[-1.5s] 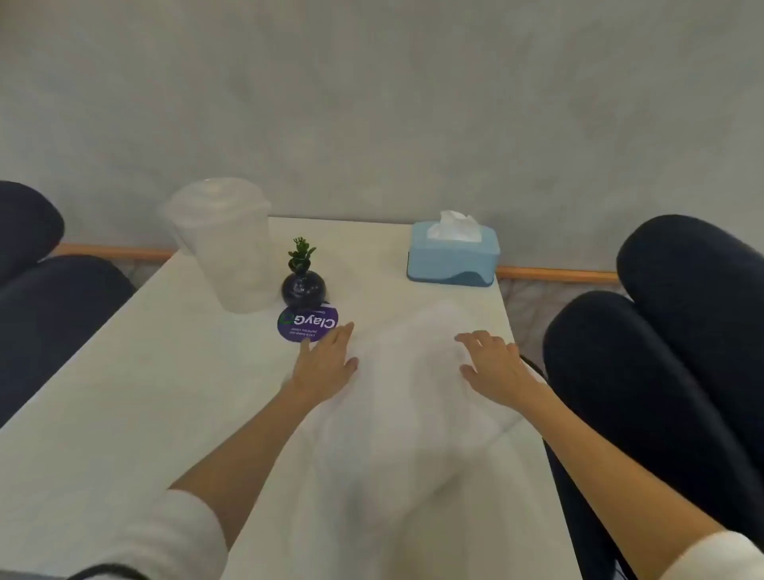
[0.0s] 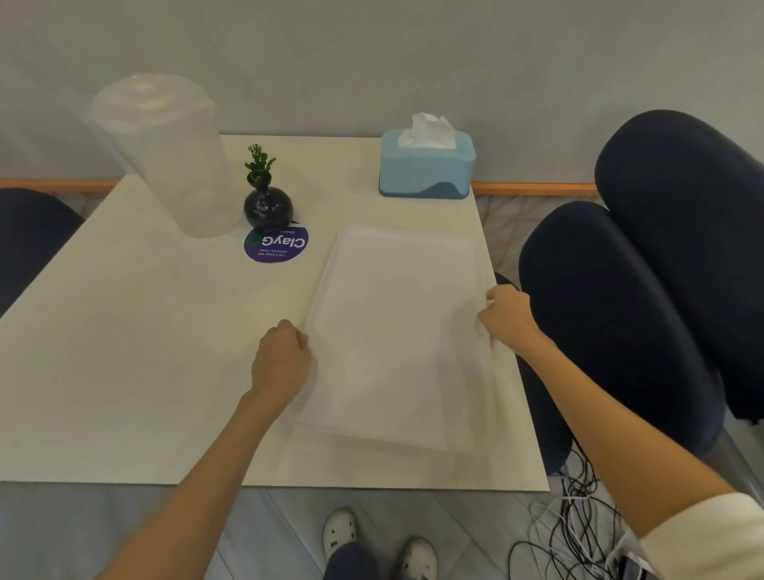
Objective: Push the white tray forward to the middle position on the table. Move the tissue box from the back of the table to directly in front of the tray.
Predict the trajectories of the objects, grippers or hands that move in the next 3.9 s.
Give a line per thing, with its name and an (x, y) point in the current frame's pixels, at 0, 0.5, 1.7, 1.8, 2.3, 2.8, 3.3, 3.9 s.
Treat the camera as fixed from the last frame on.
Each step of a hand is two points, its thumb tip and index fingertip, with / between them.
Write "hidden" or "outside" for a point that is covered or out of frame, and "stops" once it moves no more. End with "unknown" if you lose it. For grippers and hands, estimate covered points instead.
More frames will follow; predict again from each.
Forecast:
white translucent plastic tray: (400, 332) (405, 334) (418, 354) stops
light blue tissue box: (426, 164) (426, 164) (426, 164) (426, 164) (425, 158) (400, 147) (396, 136) (396, 134)
left hand: (297, 333)/(293, 342) (321, 362)/(315, 367) (370, 218)/(366, 215) (375, 189)/(372, 187) (387, 141)/(369, 143) (367, 132)/(360, 138) (366, 119)/(360, 128) (364, 117)/(358, 128)
right hand: (492, 311)/(492, 313) (500, 317)/(495, 316) (476, 221)/(471, 211) (472, 204)/(466, 196) (470, 153)/(478, 144) (437, 137)/(437, 130) (431, 127)/(433, 121) (432, 126)/(433, 119)

